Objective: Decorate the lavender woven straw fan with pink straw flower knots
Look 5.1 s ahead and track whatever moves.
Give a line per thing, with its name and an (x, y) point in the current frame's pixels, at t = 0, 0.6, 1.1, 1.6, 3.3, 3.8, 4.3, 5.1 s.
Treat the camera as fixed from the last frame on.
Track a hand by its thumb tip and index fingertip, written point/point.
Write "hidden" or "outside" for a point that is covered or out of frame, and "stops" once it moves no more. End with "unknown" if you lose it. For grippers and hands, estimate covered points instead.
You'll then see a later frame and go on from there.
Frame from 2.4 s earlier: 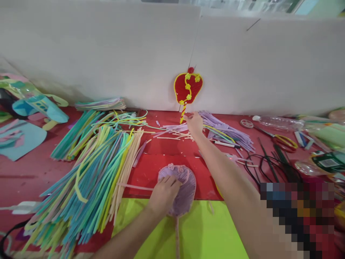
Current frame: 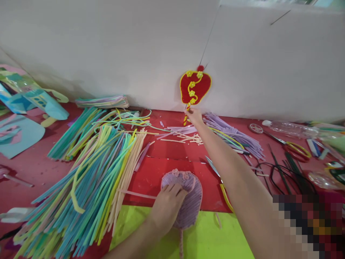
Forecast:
lavender woven fan: (183, 199) (183, 200) (183, 200) (185, 202) (185, 202) (134, 237) (145, 252) (187, 204)
long pink craft stem: (141, 195) (142, 195) (141, 197) (139, 199) (247, 254) outside outside outside
left hand: (181, 197)/(187, 194) (181, 199)/(187, 193) (184, 197)/(187, 194) (182, 194)/(188, 190) (170, 181)/(170, 174) (158, 181)/(155, 194) (168, 193)/(167, 196) (173, 181)/(168, 179)
right hand: (185, 111)/(186, 113) (191, 146)/(188, 146) (203, 177)/(198, 174) (193, 183)/(191, 172) (236, 182)/(231, 180) (231, 181)/(228, 178) (231, 181)/(227, 179) (226, 180)/(222, 179)

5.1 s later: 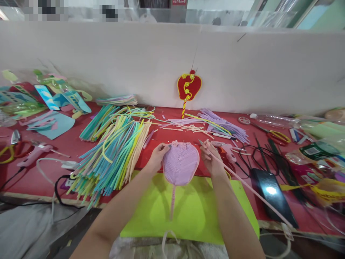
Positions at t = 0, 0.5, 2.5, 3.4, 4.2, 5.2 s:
lavender woven fan: (181, 163) (180, 168) (152, 163) hidden (180, 170) (182, 171)
long pink craft stem: (247, 186) (164, 186) (246, 200) (245, 204) (165, 193) (147, 212)
right hand: (207, 144)/(206, 146) (188, 152)/(190, 156) (201, 144)/(202, 149) (207, 144)/(206, 148) (186, 161)/(187, 165) (185, 161)/(187, 162)

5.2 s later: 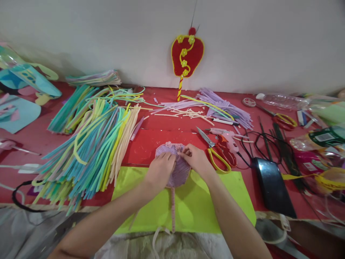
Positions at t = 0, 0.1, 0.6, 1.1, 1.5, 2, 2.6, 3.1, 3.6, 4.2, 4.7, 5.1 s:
long pink craft stem: (135, 217) (135, 216) (134, 165) (161, 163) (166, 162) (135, 171) (137, 170) (134, 169) (130, 171) (130, 176) (130, 174) (168, 157)
left hand: (173, 162)/(174, 163) (170, 162)/(172, 163) (167, 159)/(170, 159) (165, 150)/(166, 143) (176, 148)/(179, 146) (176, 158)/(174, 154) (176, 159)/(173, 158) (172, 157)/(170, 158) (165, 161)/(166, 161) (164, 160)/(165, 162) (164, 158)/(158, 153) (168, 158)/(164, 151)
right hand: (180, 154)/(182, 155) (180, 154)/(182, 153) (181, 155)/(181, 147) (181, 155)/(181, 146) (182, 156)/(182, 151) (181, 155)/(178, 153) (183, 155)/(178, 154) (179, 156)/(178, 154) (178, 156)/(178, 155) (178, 157)/(178, 155) (179, 157)/(178, 154) (184, 153)/(191, 142)

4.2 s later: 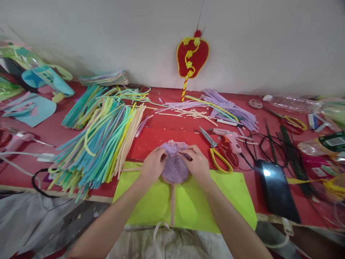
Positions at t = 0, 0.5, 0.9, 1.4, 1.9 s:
lavender woven fan: (175, 163) (174, 163) (177, 161) (188, 149) (191, 151)
long pink craft stem: (134, 170) (134, 168) (170, 154) (182, 143) (185, 146)
left hand: (166, 157)/(167, 158) (166, 155)/(160, 150) (169, 155)/(167, 149) (180, 145)/(177, 140) (183, 149)/(180, 143)
right hand: (180, 154)/(180, 153) (180, 154)/(180, 152) (185, 151)/(193, 140) (201, 143)/(203, 136) (197, 147)/(201, 136)

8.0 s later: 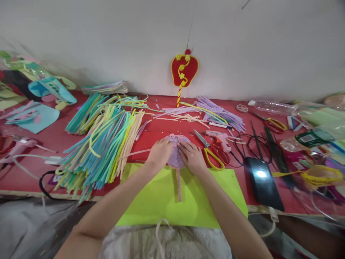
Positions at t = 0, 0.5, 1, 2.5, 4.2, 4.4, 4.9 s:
long pink craft stem: (140, 152) (145, 152) hidden (144, 160) (139, 161) stops
left hand: (172, 148)/(172, 146) (176, 144)/(178, 142) (178, 145)/(180, 141) (176, 147)/(176, 146) (171, 150)/(175, 148) stops
right hand: (181, 151)/(177, 145) (183, 151)/(182, 143) (182, 152)/(182, 143) (183, 151)/(181, 143) (221, 142)/(226, 141) (223, 141)/(225, 140) (226, 137)/(228, 136)

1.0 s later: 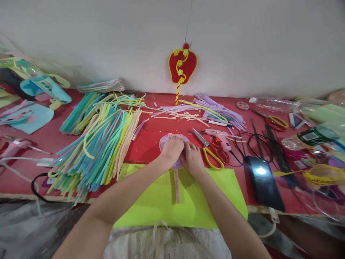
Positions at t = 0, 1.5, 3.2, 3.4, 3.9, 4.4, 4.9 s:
pink hot glue gun: (222, 137) (222, 137) (221, 136) (222, 136) (225, 132) (219, 129) (219, 129)
left hand: (177, 144)/(178, 141) (174, 146)/(175, 146) (169, 150)/(173, 147) stops
right hand: (181, 151)/(180, 142) (182, 151)/(180, 142) (221, 141)/(226, 140) (223, 140)/(225, 139) (226, 136)/(228, 135) (203, 135)/(203, 135) (181, 150)/(176, 144)

